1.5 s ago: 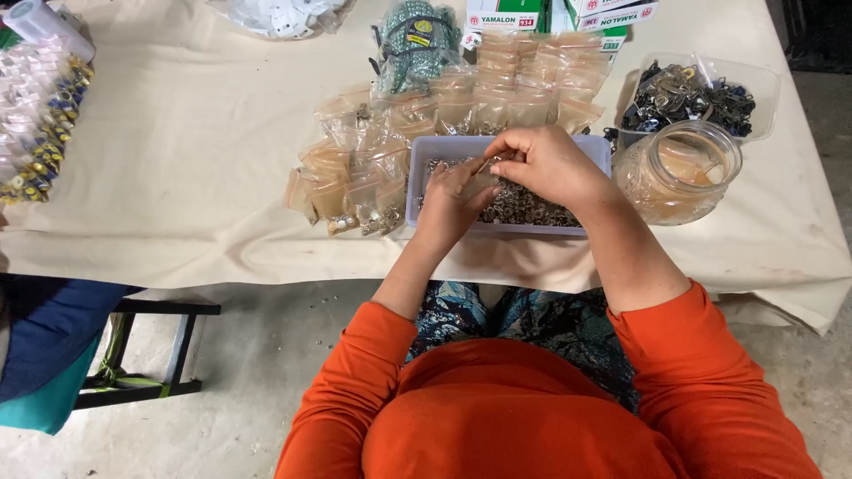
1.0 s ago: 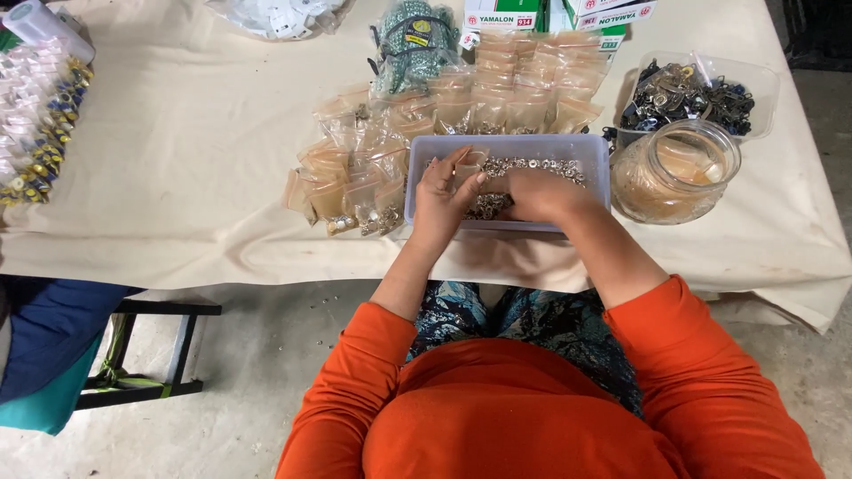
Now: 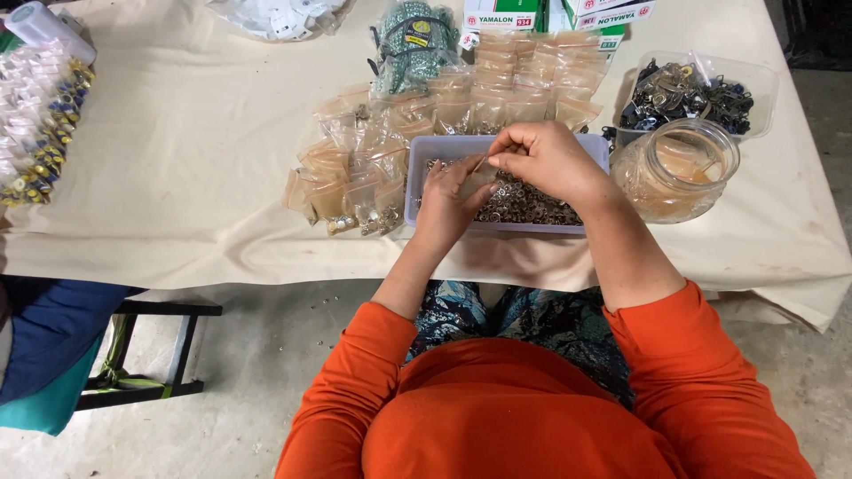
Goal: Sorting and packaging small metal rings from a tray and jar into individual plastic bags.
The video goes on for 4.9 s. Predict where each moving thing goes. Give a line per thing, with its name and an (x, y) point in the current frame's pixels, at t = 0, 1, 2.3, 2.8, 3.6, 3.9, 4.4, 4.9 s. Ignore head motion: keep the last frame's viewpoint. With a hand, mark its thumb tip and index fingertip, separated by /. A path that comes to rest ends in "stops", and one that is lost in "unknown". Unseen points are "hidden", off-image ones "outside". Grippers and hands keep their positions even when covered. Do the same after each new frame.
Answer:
right hand: (498, 159)/(491, 156) (529, 168)/(520, 160) (519, 162)/(504, 156) (508, 203)/(502, 203) (518, 159)/(510, 159) (505, 165)/(495, 165) (500, 167)/(491, 150) (494, 162)/(488, 162)

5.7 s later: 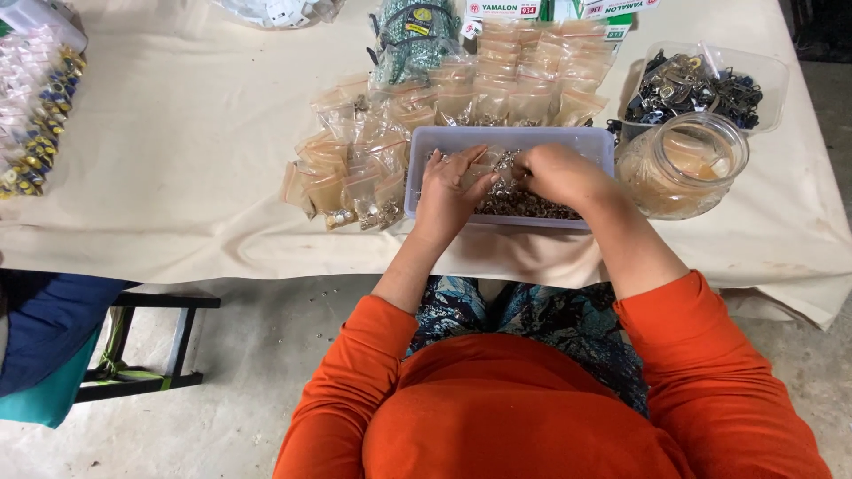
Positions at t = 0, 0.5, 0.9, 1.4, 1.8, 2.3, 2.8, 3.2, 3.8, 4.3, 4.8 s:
small clear zip bag: (481, 166) (480, 170) (479, 170) (479, 166) (481, 168) (482, 172) (501, 164) (514, 195) (497, 285) (370, 221) (363, 198)
left hand: (496, 179)/(484, 148) (498, 180)/(486, 148) (499, 181)/(485, 150) (496, 180)/(482, 149) (496, 181)/(484, 150) (499, 184)/(493, 152) (512, 197)/(499, 140) (516, 219)/(523, 205) (500, 293)/(513, 276) (378, 230)/(381, 220) (366, 219)/(342, 198)
right hand: (524, 185)/(522, 181) (499, 156)/(493, 151) (500, 154)/(491, 154) (532, 208)/(534, 200) (527, 158)/(527, 153) (510, 169)/(503, 169) (518, 152)/(518, 155) (523, 186)/(526, 187) (503, 281)/(507, 285) (529, 284)/(519, 269) (554, 282)/(544, 274)

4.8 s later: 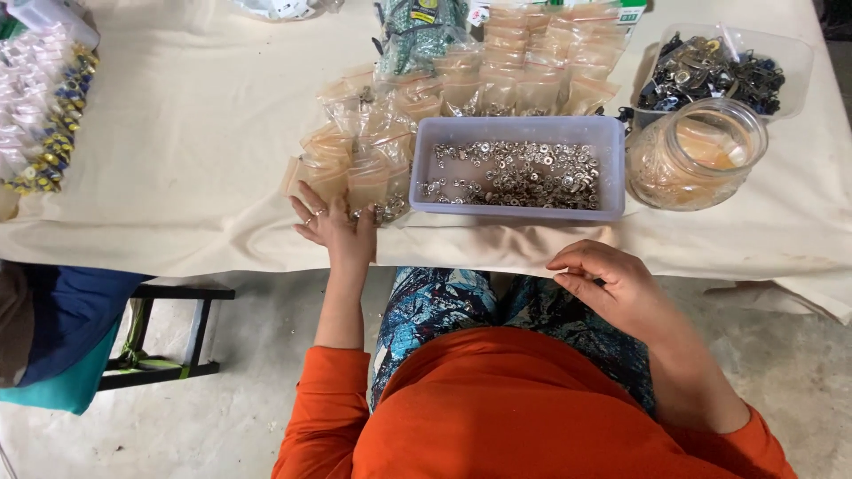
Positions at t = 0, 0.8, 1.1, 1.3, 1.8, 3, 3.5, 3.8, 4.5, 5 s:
small clear zip bag: hidden hidden hidden hidden (669, 171) (507, 212) (508, 233) (516, 228) (515, 231) (502, 277)
left hand: (372, 211)/(348, 191) (350, 211)/(309, 181) (348, 204)/(301, 184) (348, 204)/(302, 185) (349, 206)/(302, 185) (500, 209)/(532, 195) (529, 230)/(542, 219) (520, 229)/(506, 171) (524, 246)/(520, 191) (522, 304)/(530, 255)
right hand: (560, 275)/(549, 267) (698, 146)/(696, 168) (676, 167)/(651, 155) (651, 162)/(637, 173) (666, 178)/(714, 182) (507, 265)/(507, 259) (563, 225)/(539, 216) (548, 232)/(554, 230) (518, 259)/(524, 220) (521, 285)/(511, 288)

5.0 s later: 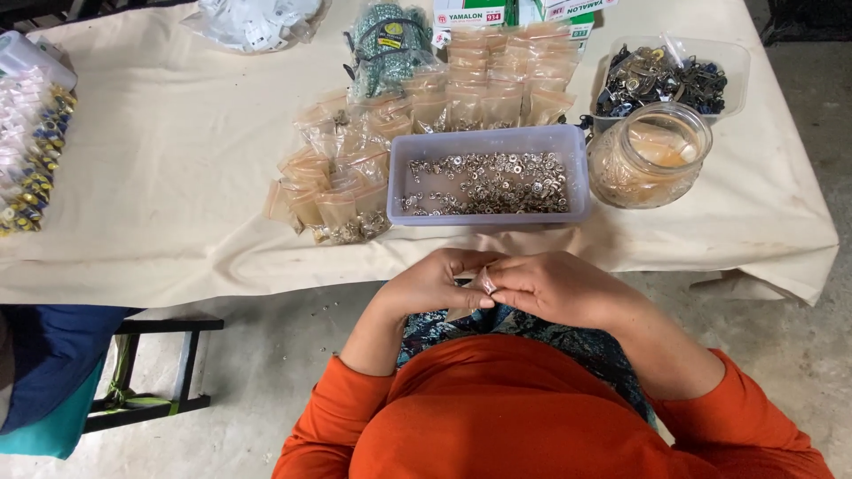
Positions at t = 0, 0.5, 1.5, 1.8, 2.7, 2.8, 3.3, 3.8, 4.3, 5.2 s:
small clear zip bag: (477, 285) (471, 295) (461, 259) (469, 258) (428, 251) (429, 252) (421, 250) (458, 175) (466, 176) (446, 174)
left hand: (496, 309)/(502, 262) (485, 318)/(506, 284) (475, 286)/(479, 243) (481, 284)/(485, 243) (438, 270)/(439, 242) (435, 274)/(436, 244) (432, 271)/(435, 240) (479, 192)/(461, 147) (487, 191)/(470, 151) (465, 183)/(448, 148)
right hand: (494, 291)/(487, 295) (485, 323)/(460, 292) (527, 194)/(521, 178) (494, 185)/(486, 179) (494, 217)/(510, 199) (500, 224)/(511, 206) (508, 185)/(507, 182) (503, 149)/(496, 139) (489, 161)/(476, 149) (483, 216)/(516, 199)

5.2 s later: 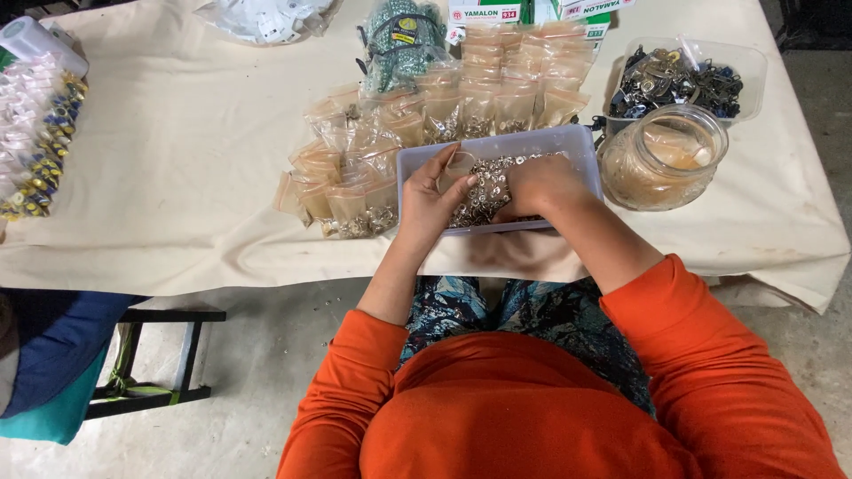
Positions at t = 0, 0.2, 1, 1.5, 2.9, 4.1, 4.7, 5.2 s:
left hand: (477, 180)/(461, 145) (477, 181)/(460, 145) (491, 185)/(478, 151) (492, 184)/(478, 151) (490, 183)/(476, 151) (482, 179)/(471, 148) (492, 178)/(482, 146) (496, 180)/(485, 150)
right hand: (493, 214)/(526, 198) (498, 213)/(507, 201) (491, 159)/(481, 152) (490, 157)/(481, 156) (483, 158)/(471, 161) (509, 158)/(501, 159) (491, 152)/(480, 155) (483, 153)/(472, 158)

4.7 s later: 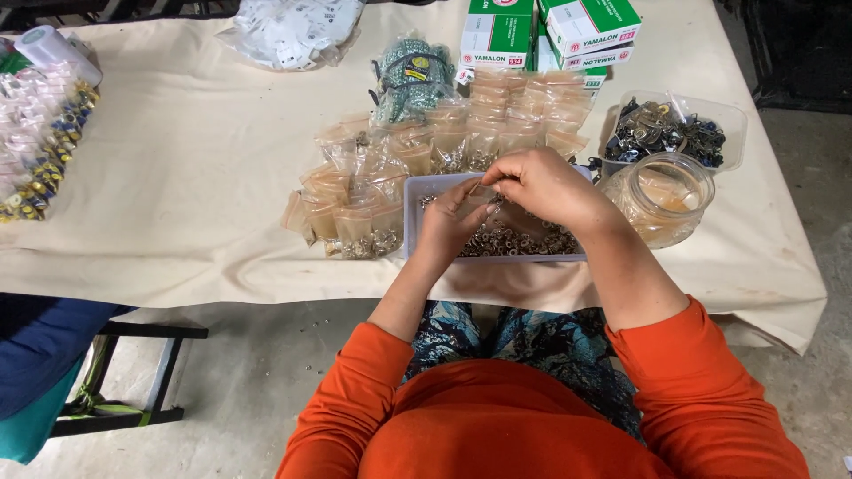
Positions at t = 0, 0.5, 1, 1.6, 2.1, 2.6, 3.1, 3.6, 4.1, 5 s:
small clear zip bag: (478, 202) (476, 204) (466, 199) (452, 196) (459, 201) (472, 205) (466, 200) (466, 203) (476, 205) (475, 201)
left hand: (496, 208)/(487, 178) (499, 211)/(489, 182) (482, 205)/(472, 179) (466, 202)/(453, 174) (478, 210)/(466, 179) (492, 213)/(483, 183) (482, 208)/(470, 179) (482, 210)/(471, 183) (492, 211)/(481, 184) (495, 209)/(483, 182)
right hand: (498, 185)/(487, 186) (490, 185)/(479, 188) (508, 178)/(488, 179) (495, 243)/(500, 228) (505, 222)/(500, 224) (490, 180)/(484, 178) (474, 253)/(494, 222) (512, 202)/(512, 200) (498, 189)/(492, 181) (493, 185)/(485, 177)

